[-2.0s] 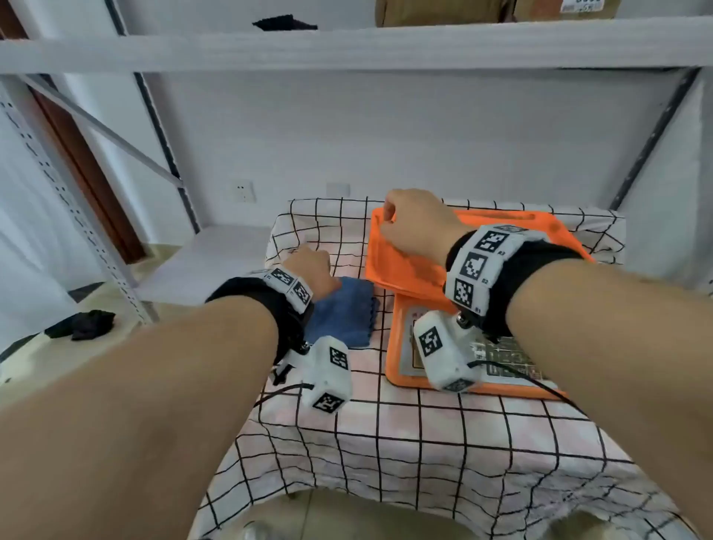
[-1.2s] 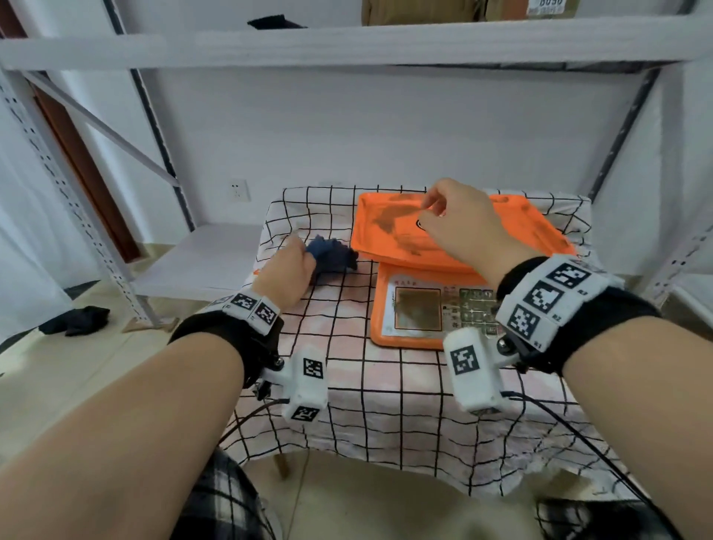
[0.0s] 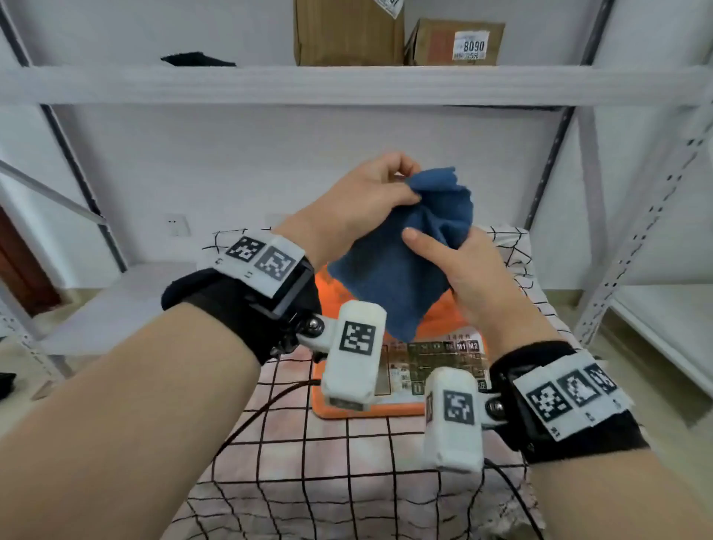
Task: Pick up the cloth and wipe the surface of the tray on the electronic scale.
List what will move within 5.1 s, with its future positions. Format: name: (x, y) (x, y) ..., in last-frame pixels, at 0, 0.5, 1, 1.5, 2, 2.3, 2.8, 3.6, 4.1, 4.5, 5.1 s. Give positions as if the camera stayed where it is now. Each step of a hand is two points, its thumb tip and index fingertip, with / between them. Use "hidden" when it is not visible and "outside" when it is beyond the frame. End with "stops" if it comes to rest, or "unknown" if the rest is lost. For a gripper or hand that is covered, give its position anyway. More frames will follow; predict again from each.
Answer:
blue cloth: (405, 251) (485, 214) (471, 248) (518, 295) (466, 286) (468, 254) (419, 297) (430, 315) (437, 314) (392, 322) (400, 309)
left hand: (421, 198)/(424, 186) (316, 259)/(305, 252) (292, 280)/(294, 282) (300, 282)/(309, 289) (242, 289)/(248, 295) (278, 263)/(263, 256) (355, 305)/(355, 295) (320, 285)/(320, 272) (331, 288)/(325, 280) (323, 277)/(320, 282) (329, 270)/(318, 280)
right hand: (403, 232)/(411, 214) (475, 225)/(483, 204) (482, 231)/(480, 239) (523, 277)/(521, 279) (452, 282)/(459, 281) (465, 268)/(464, 252) (407, 308)/(392, 304) (422, 294)/(428, 292) (435, 314)/(423, 299) (379, 313)/(384, 327) (402, 285)/(421, 313)

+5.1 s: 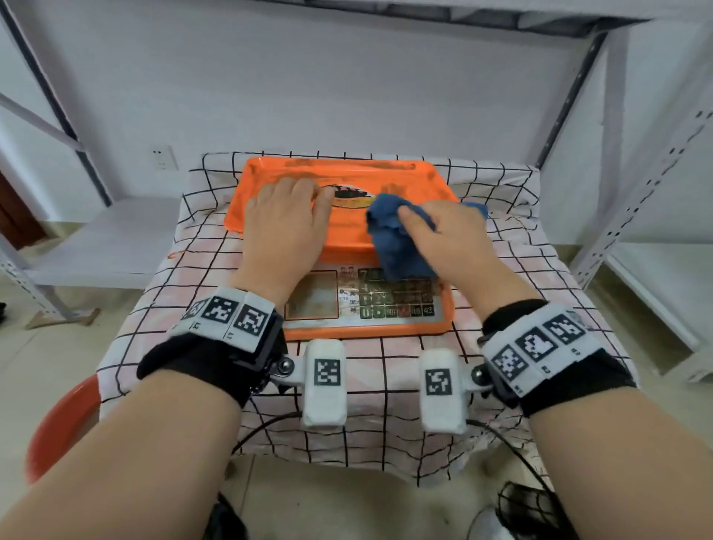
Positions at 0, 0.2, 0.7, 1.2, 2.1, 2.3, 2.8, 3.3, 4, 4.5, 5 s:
blue cloth: (401, 234) (429, 231) (427, 228) (424, 220) (432, 240) (428, 226) (425, 231) (415, 204) (417, 212) (438, 245) (454, 245)
left hand: (327, 186)/(314, 202) (328, 196)/(322, 196) (326, 206)/(324, 195) (287, 198)/(252, 180) (311, 180)/(259, 167) (302, 182)/(257, 168) (285, 177)/(250, 174) (287, 184)/(250, 176) (279, 178)/(251, 185) (350, 217)/(331, 200) (360, 231)/(357, 242)
right hand: (404, 209)/(423, 238) (435, 213)/(449, 238) (431, 221)/(443, 232) (425, 218)/(419, 225) (448, 215)/(446, 234) (439, 211)/(430, 224) (435, 219)/(428, 234) (405, 215)/(400, 228) (404, 220)/(395, 223) (441, 227)/(423, 232) (464, 238)/(444, 250)

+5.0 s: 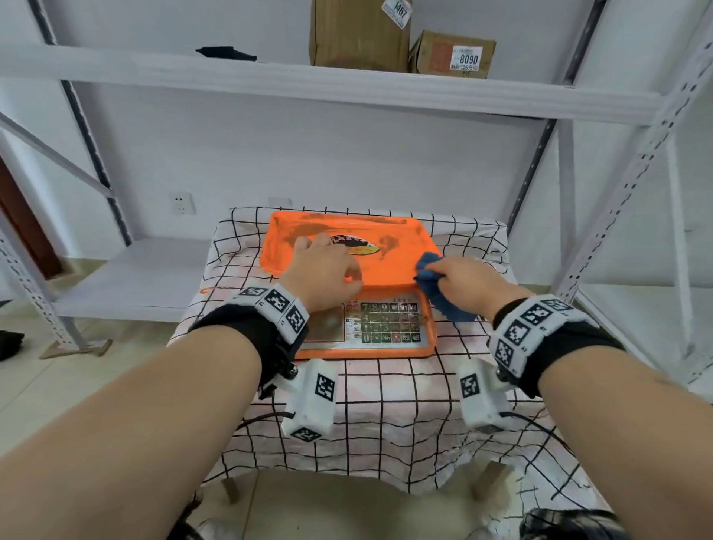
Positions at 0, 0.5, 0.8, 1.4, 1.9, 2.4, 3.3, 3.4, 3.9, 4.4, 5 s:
blue cloth: (435, 285) (397, 278) (432, 280) (428, 278) (427, 291) (441, 290) (415, 250) (413, 245) (420, 267) (415, 248) (416, 245)
left hand: (363, 274)/(360, 282) (361, 281)/(353, 286) (365, 282)/(360, 284) (386, 290)/(387, 288) (386, 280)/(384, 280) (383, 265)/(375, 265) (322, 236)/(304, 218) (320, 234)/(293, 217) (305, 231)/(279, 223) (361, 221)/(350, 209) (320, 222)/(301, 206)
right hand: (441, 280)/(427, 289) (415, 289)/(397, 291) (440, 292)/(432, 283) (439, 297)/(428, 293) (435, 292)/(411, 282) (439, 267)/(437, 278) (412, 257)/(409, 250) (414, 255)/(408, 248) (424, 257)/(423, 276) (413, 247)/(404, 248) (421, 244)/(409, 253)

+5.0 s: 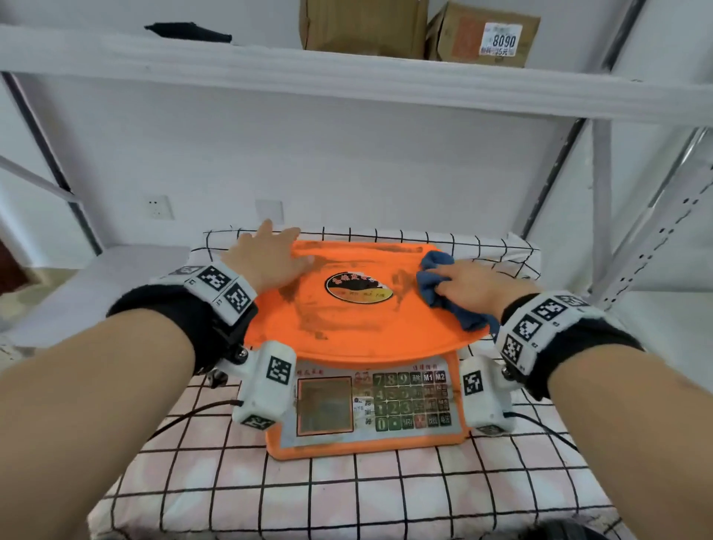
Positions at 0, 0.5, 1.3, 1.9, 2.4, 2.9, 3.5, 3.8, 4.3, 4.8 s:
blue cloth: (439, 286) (427, 280) (422, 285) (431, 279) (389, 315) (406, 340) (410, 369) (307, 362) (447, 344) (322, 356)
left hand: (318, 257)/(292, 232) (261, 265)/(269, 271) (248, 270)/(262, 269) (247, 268)/(257, 269) (250, 283)/(259, 290) (242, 307)/(251, 311) (241, 312)/(257, 301) (245, 308)/(246, 321) (247, 325)/(266, 324) (242, 323)/(250, 321)
right hand: (445, 284)/(431, 297) (437, 297)/(421, 306) (428, 292)/(404, 297) (409, 292)/(403, 286) (394, 311)/(379, 300) (410, 319)/(427, 351) (391, 348)/(426, 366) (285, 360)/(291, 362) (456, 347)/(452, 354) (319, 361)/(320, 366)

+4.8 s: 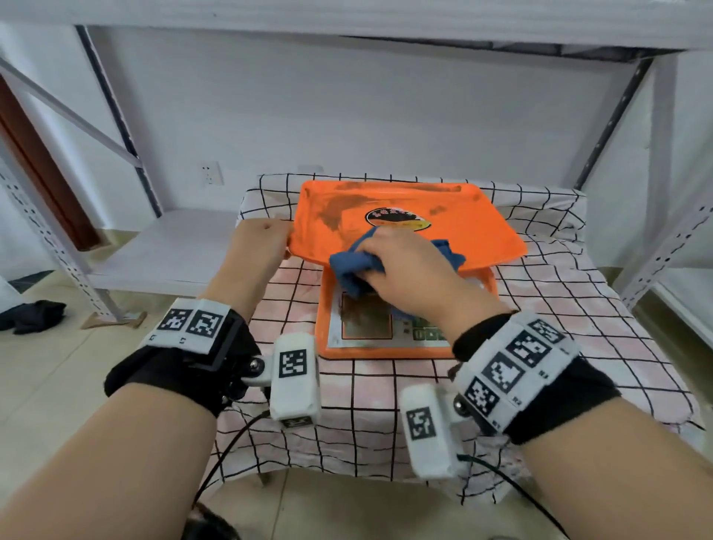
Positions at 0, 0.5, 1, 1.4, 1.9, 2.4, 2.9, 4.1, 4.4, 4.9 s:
blue cloth: (368, 263) (362, 277) (365, 277) (320, 277) (373, 277) (423, 278) (350, 280) (363, 261) (402, 243) (389, 240)
left hand: (297, 232)/(304, 232) (290, 224)/(297, 232) (290, 226)/(300, 235) (286, 230)/(295, 238) (286, 227)/(298, 233) (292, 223)/(300, 234) (290, 236)/(302, 242) (294, 232)/(300, 228) (289, 220)/(297, 225) (288, 216)/(297, 224)
right hand: (365, 267)/(365, 272) (358, 265)/(362, 278) (361, 257)/(359, 274) (318, 259)/(321, 275) (364, 260)/(369, 274) (410, 264)/(420, 275) (339, 267)/(334, 268) (348, 246)/(379, 265) (393, 244)/(408, 254) (388, 237)/(391, 245)

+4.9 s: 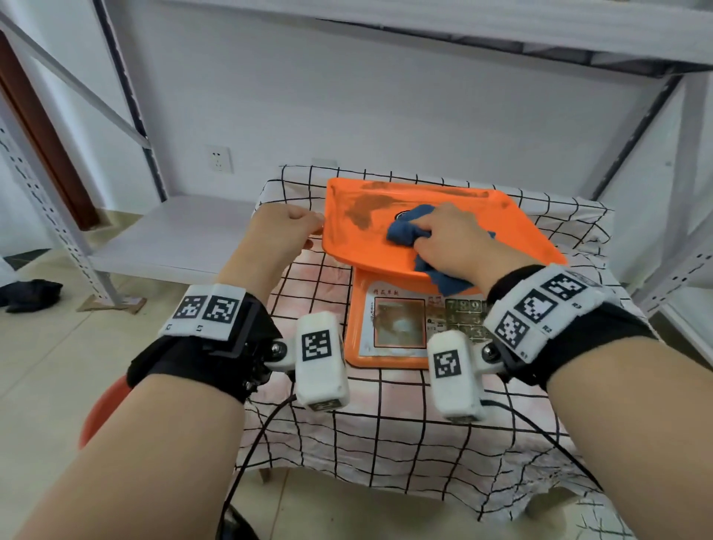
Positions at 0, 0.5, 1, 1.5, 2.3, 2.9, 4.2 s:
blue cloth: (423, 243) (401, 243) (344, 233) (344, 235) (374, 271) (346, 241) (352, 250)
left hand: (321, 211)/(328, 220) (323, 218)/(330, 232) (307, 189)/(321, 221) (297, 186)/(331, 223) (309, 195)/(330, 227) (310, 215)/(322, 223) (321, 233)/(327, 235)
right hand: (421, 240)/(426, 249) (406, 244)/(406, 258) (340, 238)/(319, 245) (349, 239)/(325, 232) (376, 256)/(358, 269) (366, 252)/(354, 264) (378, 259)/(345, 279)

